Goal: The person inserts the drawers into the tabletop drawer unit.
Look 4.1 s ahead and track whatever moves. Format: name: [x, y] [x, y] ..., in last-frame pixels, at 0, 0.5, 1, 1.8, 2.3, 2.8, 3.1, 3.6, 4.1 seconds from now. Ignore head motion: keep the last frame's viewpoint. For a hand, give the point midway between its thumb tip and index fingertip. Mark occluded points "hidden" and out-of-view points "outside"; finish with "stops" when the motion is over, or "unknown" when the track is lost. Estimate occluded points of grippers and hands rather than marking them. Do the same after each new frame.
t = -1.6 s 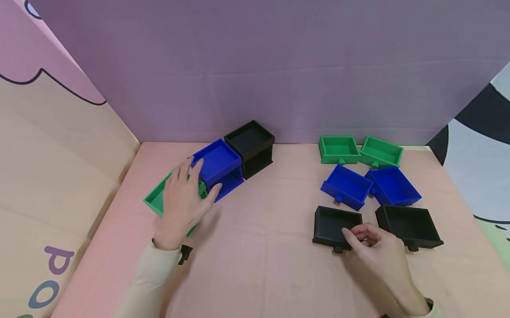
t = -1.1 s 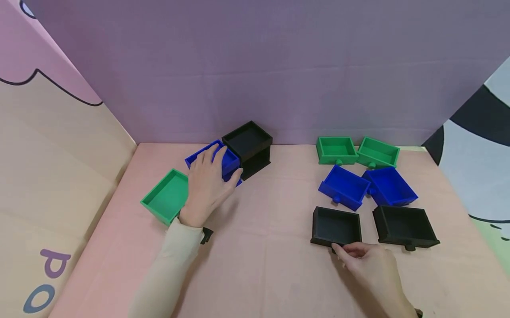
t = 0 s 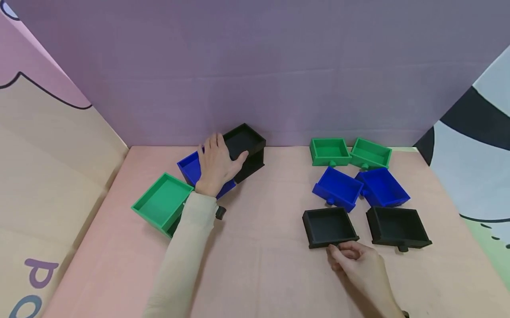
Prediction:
black plastic drawer: [329, 228] [329, 226] [312, 221] [297, 201] [287, 193] [274, 187] [271, 183] [260, 179] [259, 175]
right hand: [340, 246] [339, 243] [331, 232] [314, 212] [303, 203] [292, 196] [288, 192] [278, 187] [275, 185]

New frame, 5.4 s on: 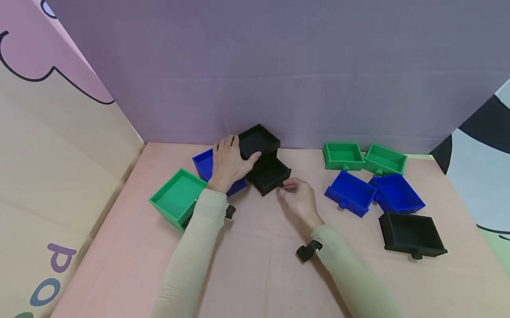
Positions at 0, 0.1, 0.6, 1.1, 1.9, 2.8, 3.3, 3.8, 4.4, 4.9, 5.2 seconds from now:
black plastic drawer: [269, 175] [269, 174] [267, 172] [265, 171] stops
right hand: [289, 186] [289, 185] [287, 182] [284, 180] [281, 177] [277, 174] [275, 171] [279, 172] [312, 182] [349, 198] [365, 214]

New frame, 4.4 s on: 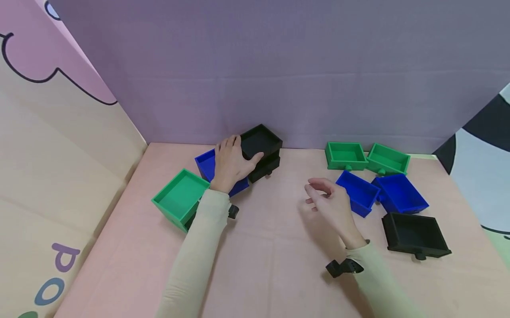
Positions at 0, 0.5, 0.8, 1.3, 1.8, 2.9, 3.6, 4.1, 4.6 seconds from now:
black plastic drawer: [415, 235] [415, 235] [415, 235] [415, 235] [415, 235] [422, 235] [401, 214] [370, 205] [332, 199]
right hand: [314, 183] [352, 199] [368, 214] [405, 231] [426, 248] [427, 248] [411, 228] [383, 220] [349, 213]

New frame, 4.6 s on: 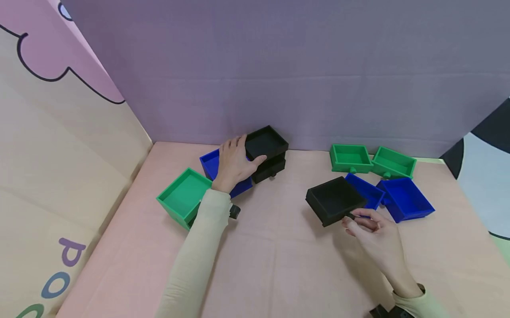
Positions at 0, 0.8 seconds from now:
black plastic drawer: [335, 201] [305, 186]
right hand: [353, 215] [324, 199]

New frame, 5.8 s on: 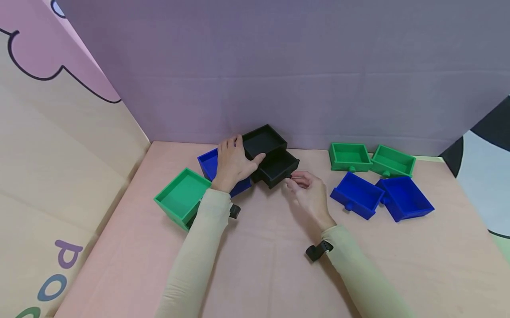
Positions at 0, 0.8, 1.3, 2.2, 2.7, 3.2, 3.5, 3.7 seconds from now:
right hand: [297, 176] [294, 176] [294, 175] [288, 171] [285, 168] [281, 165] stops

